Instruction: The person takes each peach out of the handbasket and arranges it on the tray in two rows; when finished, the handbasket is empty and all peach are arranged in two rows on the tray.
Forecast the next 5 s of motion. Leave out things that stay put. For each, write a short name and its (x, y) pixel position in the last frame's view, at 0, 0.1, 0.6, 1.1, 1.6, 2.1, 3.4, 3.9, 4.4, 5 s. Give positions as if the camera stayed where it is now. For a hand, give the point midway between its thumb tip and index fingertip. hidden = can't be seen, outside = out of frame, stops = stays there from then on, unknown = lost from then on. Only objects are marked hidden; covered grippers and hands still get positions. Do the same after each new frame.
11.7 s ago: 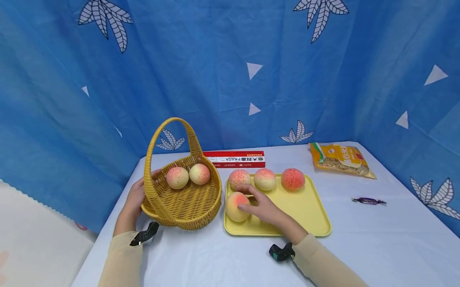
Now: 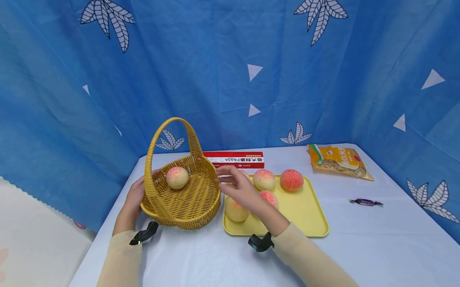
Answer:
pink and cream peach: (177, 178) (177, 178) (177, 178) (177, 178) (177, 178) (177, 177) (182, 182) (183, 183) (181, 187) (177, 180)
right hand: (216, 179) (210, 179) (195, 178) (185, 177) (180, 176) (174, 177) (181, 183) (181, 180) (178, 186) (175, 181)

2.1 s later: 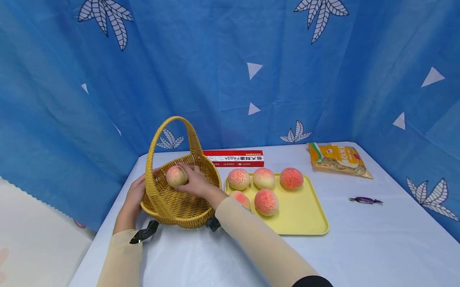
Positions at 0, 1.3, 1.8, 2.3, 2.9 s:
pink and cream peach: (177, 176) (182, 180) (183, 182) (181, 186) (177, 179)
right hand: (174, 176) (181, 181) (180, 179) (178, 185) (174, 180)

